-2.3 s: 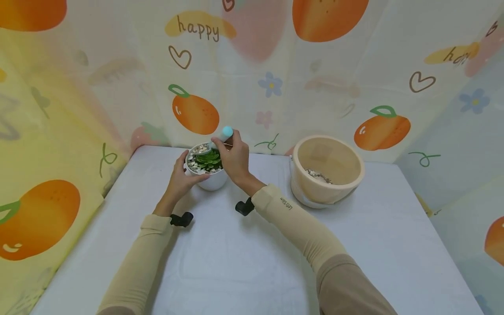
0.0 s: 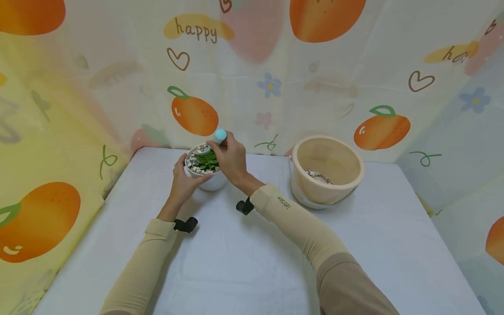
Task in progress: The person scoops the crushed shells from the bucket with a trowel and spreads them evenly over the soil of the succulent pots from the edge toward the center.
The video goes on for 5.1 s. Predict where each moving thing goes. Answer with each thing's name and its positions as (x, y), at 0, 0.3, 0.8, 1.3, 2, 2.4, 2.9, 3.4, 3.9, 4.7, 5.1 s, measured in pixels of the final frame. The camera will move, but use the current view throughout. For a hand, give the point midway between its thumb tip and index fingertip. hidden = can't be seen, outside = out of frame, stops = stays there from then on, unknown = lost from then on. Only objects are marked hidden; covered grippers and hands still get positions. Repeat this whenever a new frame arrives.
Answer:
light blue trowel: (213, 143) (213, 142) (215, 142) (216, 141) (217, 139) (224, 135) (229, 142) (237, 146) (244, 152) (270, 152) (290, 148)
right hand: (208, 139) (208, 140) (210, 138) (211, 139) (209, 134) (217, 130) (231, 133) (240, 138) (247, 143) (275, 142) (298, 137)

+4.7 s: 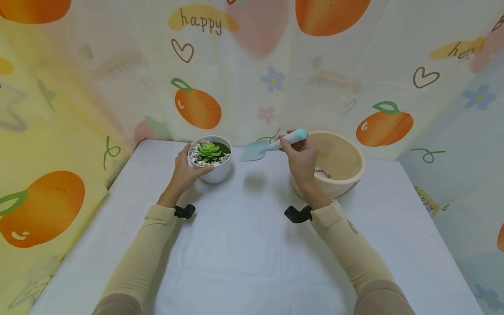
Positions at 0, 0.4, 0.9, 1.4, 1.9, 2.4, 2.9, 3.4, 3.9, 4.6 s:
light blue trowel: (273, 146) (293, 142) (319, 138) (342, 133) (346, 138) (338, 147) (329, 156) (327, 156) (322, 155) (319, 157)
left hand: (197, 155) (196, 155) (200, 147) (228, 143) (256, 149) (279, 155) (298, 158) stops
right hand: (278, 136) (301, 132) (329, 126) (353, 121) (352, 125) (338, 134) (323, 144) (323, 146) (319, 147) (313, 149)

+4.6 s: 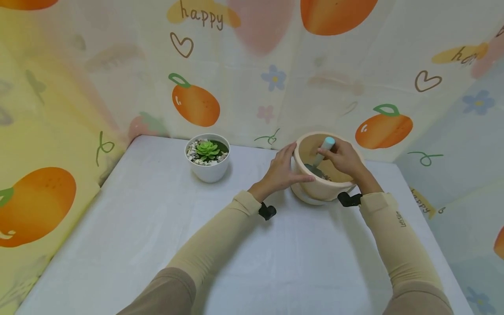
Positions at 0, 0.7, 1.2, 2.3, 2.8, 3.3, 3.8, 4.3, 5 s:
light blue trowel: (319, 158) (324, 159) (325, 156) (323, 159) (322, 159) (323, 158) (328, 155) (334, 153) (344, 149)
right hand: (313, 150) (317, 148) (321, 147) (316, 148) (315, 147) (317, 147) (331, 139) (344, 135) (360, 133)

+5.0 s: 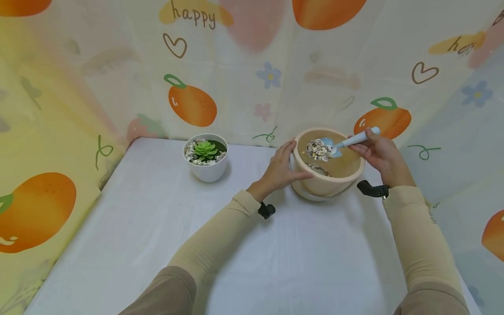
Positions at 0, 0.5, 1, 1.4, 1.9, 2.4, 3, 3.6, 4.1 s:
light blue trowel: (342, 144) (346, 144) (348, 144) (347, 144) (344, 142) (337, 138) (328, 135) (316, 133) (305, 132)
left hand: (299, 157) (298, 156) (297, 155) (296, 156) (293, 155) (282, 153) (269, 153) (256, 150) (246, 149)
right hand: (357, 128) (363, 129) (366, 129) (365, 129) (363, 127) (356, 123) (348, 122) (335, 120) (325, 120)

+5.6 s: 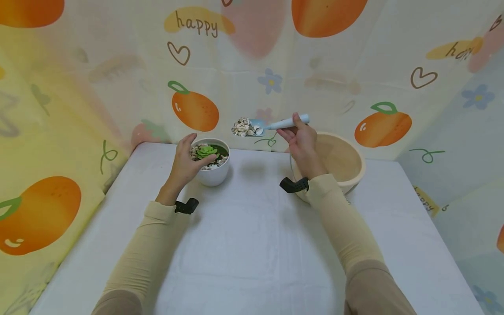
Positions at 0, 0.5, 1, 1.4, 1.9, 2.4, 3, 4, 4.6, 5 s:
light blue trowel: (270, 126) (253, 131) (242, 137) (240, 140) (239, 140) (237, 141) (233, 144) (228, 144) stops
left hand: (203, 145) (196, 150) (194, 154) (196, 156) stops
right hand: (289, 115) (270, 118) (257, 125) (253, 129) (252, 129) (248, 130) (244, 133) (240, 133) stops

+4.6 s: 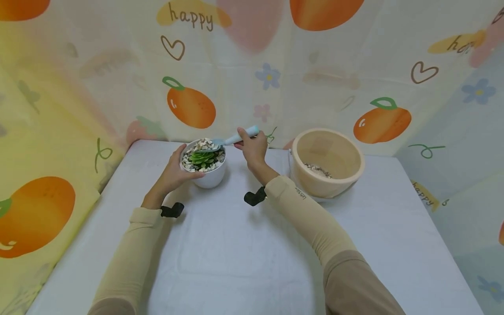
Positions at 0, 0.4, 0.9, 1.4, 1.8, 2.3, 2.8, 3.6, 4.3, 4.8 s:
right hand: (237, 130) (237, 129) (237, 129) (236, 129) (236, 129) (233, 129) (231, 129) (229, 129) (225, 130) (219, 131)

